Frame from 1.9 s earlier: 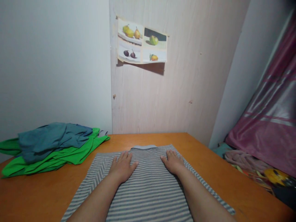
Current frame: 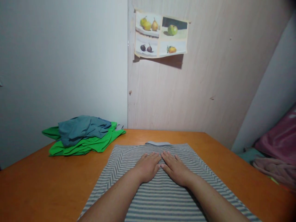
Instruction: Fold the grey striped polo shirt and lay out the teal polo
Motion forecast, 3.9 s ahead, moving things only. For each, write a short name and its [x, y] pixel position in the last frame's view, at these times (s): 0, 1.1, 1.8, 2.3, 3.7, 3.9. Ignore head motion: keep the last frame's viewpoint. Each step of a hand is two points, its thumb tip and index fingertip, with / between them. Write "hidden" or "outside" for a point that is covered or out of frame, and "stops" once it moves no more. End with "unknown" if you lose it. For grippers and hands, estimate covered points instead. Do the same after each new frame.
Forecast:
left hand: [160, 166]/[163, 157] [159, 166]/[159, 163] [132, 181]/[131, 171] [147, 214]/[146, 188] outside/[111, 194] outside/[113, 191]
right hand: [162, 166]/[162, 155] [196, 177]/[197, 166] [198, 176]/[198, 168] [173, 202]/[172, 179] outside/[224, 201] [215, 209]/[209, 186]

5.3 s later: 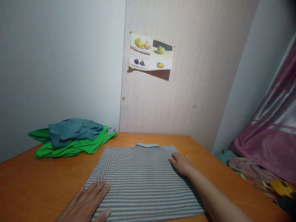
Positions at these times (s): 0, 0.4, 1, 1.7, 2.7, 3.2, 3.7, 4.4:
grey striped polo shirt: [144, 174] [144, 174] [144, 174] [144, 174] [145, 178] [145, 185] [145, 177] [146, 168]
right hand: [170, 159]/[172, 155] [164, 155]/[166, 152] [161, 157]/[164, 152] [208, 182]/[203, 176] unknown

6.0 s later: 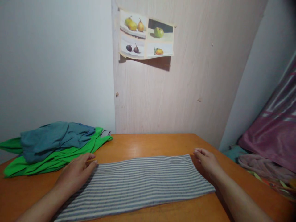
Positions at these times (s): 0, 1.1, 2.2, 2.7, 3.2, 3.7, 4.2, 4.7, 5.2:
left hand: [98, 162]/[96, 160] [117, 181]/[115, 168] [153, 182]/[147, 166] unknown
right hand: [193, 151]/[193, 154] [176, 166]/[180, 157] [176, 165]/[178, 157] [183, 159]/[188, 153] [152, 167]/[156, 157] [164, 168]/[168, 158] [183, 161]/[187, 156] [154, 180]/[158, 165] [167, 182]/[171, 167]

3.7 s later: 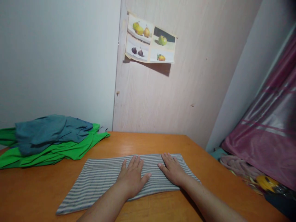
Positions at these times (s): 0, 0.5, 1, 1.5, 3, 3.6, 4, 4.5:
right hand: [159, 164]/[162, 155] [176, 158]/[179, 155] [151, 173]/[154, 161] [162, 176]/[165, 163] [157, 160]/[159, 154] [148, 167]/[150, 158] [149, 169]/[150, 158] [150, 170]/[149, 160]

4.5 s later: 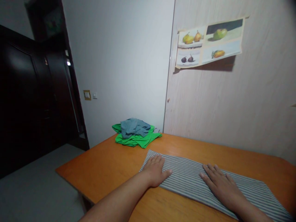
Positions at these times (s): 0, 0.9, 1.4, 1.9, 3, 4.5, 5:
left hand: [172, 172]/[165, 160] [153, 160]/[154, 155] [165, 163]/[165, 159] [168, 167]/[164, 157] [183, 167]/[175, 158] [206, 184]/[195, 166] [206, 184]/[194, 165]
right hand: [205, 180]/[203, 169] [204, 178]/[204, 168] [203, 178]/[204, 167] [203, 177]/[204, 167] [201, 175]/[204, 167] [201, 173]/[203, 164] unknown

